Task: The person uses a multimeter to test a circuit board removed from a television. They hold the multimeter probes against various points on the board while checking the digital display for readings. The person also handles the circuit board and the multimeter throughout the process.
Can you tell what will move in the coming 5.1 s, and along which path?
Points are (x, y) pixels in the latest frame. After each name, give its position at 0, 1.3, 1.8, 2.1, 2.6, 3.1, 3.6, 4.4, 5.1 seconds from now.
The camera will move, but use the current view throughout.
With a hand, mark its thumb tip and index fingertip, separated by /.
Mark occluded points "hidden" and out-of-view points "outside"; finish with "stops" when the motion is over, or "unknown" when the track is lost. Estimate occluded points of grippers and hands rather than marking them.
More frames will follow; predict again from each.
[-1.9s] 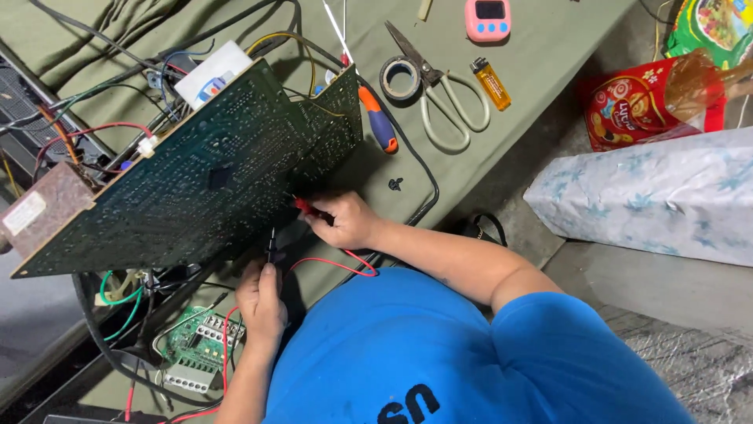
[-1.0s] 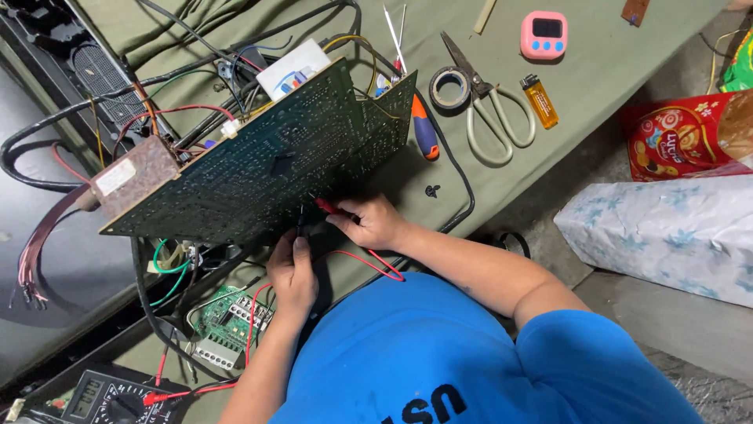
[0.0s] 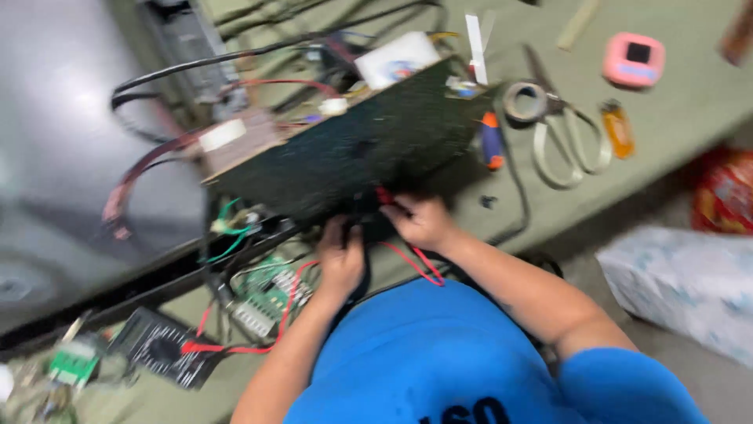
black multimeter probe: (349, 225) (351, 207) (357, 205) (357, 205) (360, 208) (359, 211) (360, 207) stops

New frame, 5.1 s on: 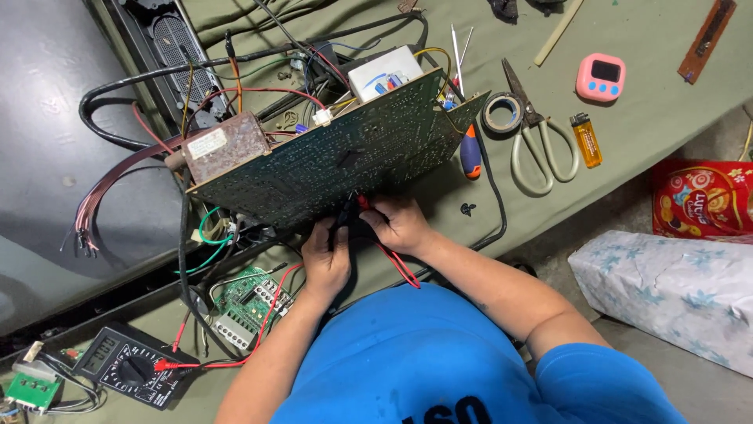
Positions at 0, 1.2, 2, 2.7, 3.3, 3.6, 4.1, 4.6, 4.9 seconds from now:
red multimeter probe: (365, 205) (367, 203) (367, 204) (367, 205) (358, 220) (358, 217) (362, 216) (371, 211) (362, 213)
black multimeter probe: (342, 217) (344, 218) (342, 221) (339, 222) (322, 239) stops
left hand: (337, 229)/(340, 224) (342, 226)/(342, 222) (338, 227)/(341, 222) (336, 232)/(339, 224) (321, 250)/(321, 240) stops
right hand: (364, 211)/(371, 218) (365, 211)/(367, 215) (364, 208)/(368, 215) (361, 212)/(366, 218) (358, 224)/(371, 232) (355, 223)/(368, 232) (361, 222)/(373, 236) (369, 221)/(381, 234) (359, 223)/(371, 234)

